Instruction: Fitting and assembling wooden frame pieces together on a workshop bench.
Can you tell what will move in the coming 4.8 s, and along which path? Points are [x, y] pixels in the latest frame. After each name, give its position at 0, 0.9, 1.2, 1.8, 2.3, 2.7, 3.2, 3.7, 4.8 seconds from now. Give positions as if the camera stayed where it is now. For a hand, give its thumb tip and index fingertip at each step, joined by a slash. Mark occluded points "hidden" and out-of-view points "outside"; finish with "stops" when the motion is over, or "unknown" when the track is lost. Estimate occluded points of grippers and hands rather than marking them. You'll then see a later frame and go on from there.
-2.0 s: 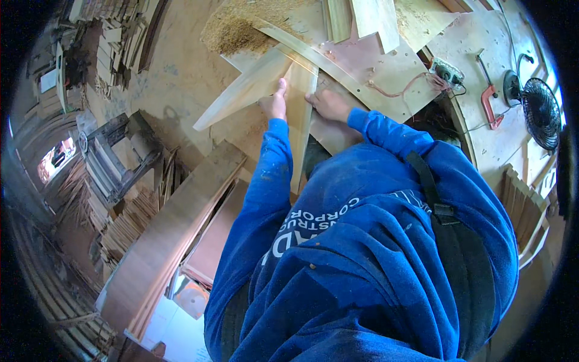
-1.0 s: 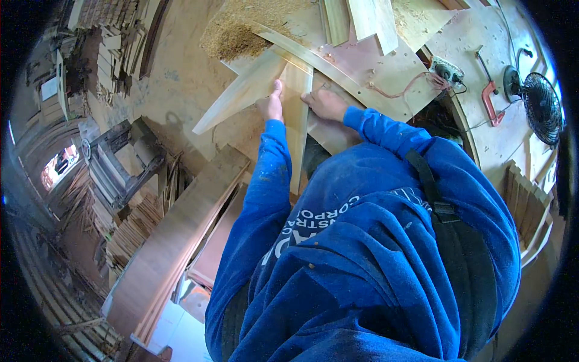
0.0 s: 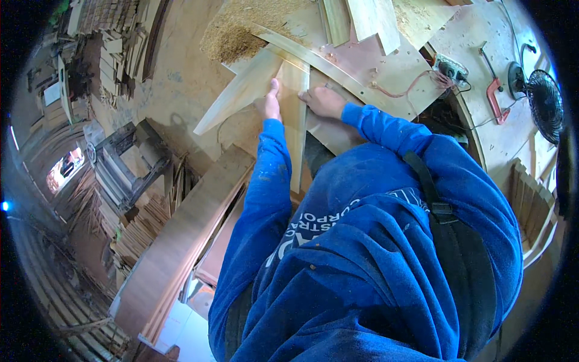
V-shaped wooden frame piece: [276, 69] [275, 65] [271, 66] [269, 64] [269, 63] [267, 63] [266, 62] [266, 62] [265, 58]
left hand: [270, 81]/[274, 80] [268, 75]/[276, 75] [270, 76]/[273, 77] [267, 76]/[269, 79] [264, 75]/[266, 76] [265, 75]/[267, 76] [262, 74]/[265, 75] [265, 74]/[266, 75] [262, 68]/[266, 70]
right hand: [300, 97]/[309, 101] [297, 93]/[307, 98] [294, 92]/[304, 97] [292, 90]/[303, 95] [291, 90]/[300, 93] [292, 89]/[299, 92] [291, 89]/[298, 92] [291, 89]/[298, 92] [285, 85]/[293, 88]

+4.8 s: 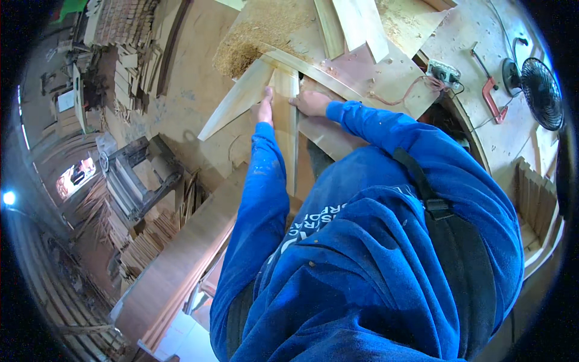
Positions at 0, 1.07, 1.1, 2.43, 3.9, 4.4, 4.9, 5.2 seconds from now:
V-shaped wooden frame piece: [270, 77] [286, 120] [289, 126] [305, 200] [323, 203] [335, 174] [338, 159] [326, 151]
left hand: [267, 86]/[271, 89] [280, 123]/[292, 125] [279, 128]/[292, 129] [294, 173]/[316, 189] [324, 181]/[337, 174] [332, 173]/[336, 163] [335, 162]/[335, 162] [336, 176]/[314, 167]
right hand: [289, 101]/[297, 104] [324, 125]/[331, 123] [329, 123]/[336, 123] [353, 139]/[347, 136] [372, 144]/[358, 144] [400, 137]/[383, 138] [392, 117]/[368, 115] [393, 117]/[364, 102]

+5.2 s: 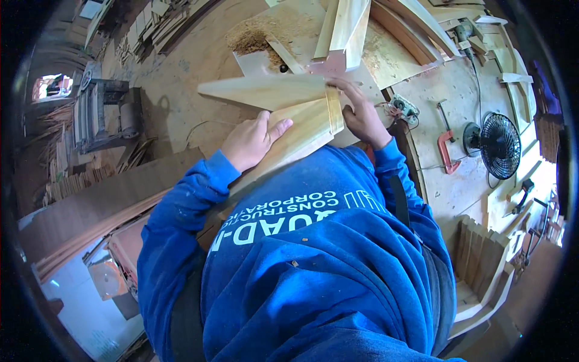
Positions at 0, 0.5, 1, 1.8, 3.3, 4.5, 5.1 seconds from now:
V-shaped wooden frame piece: [288, 109] [280, 100] [270, 120] [260, 158] [252, 145] [288, 135] [329, 168]
left hand: [288, 124]/[270, 124] [289, 149]/[266, 115] [277, 158]/[256, 123] [235, 150]/[223, 122] [255, 159]/[239, 132] [278, 138]/[272, 103] [308, 145]/[317, 120]
right hand: [351, 107]/[333, 83] [355, 86]/[359, 47] [365, 106]/[382, 56] [358, 143]/[400, 84] [333, 128]/[344, 89] [331, 190]/[343, 186] [344, 256]/[364, 249]

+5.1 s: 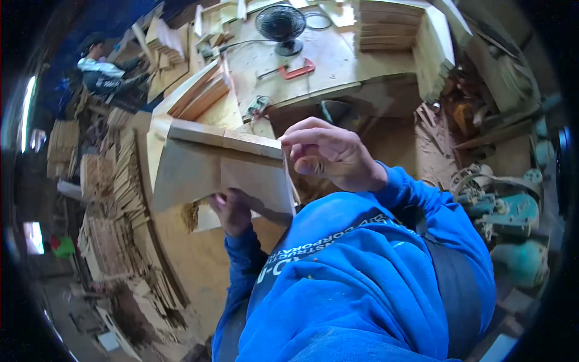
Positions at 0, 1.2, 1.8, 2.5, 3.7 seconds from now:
V-shaped wooden frame piece: [222, 176] [211, 186] [184, 225] [218, 238] [212, 235]
left hand: [226, 195]/[214, 183] [207, 191]/[215, 164] [185, 243]/[181, 233] [221, 246]/[224, 247] [214, 239]/[222, 238]
right hand: [297, 170]/[283, 145] [262, 198]/[246, 174] [222, 216]/[210, 207] [267, 205]/[266, 201] [268, 189]/[269, 186]

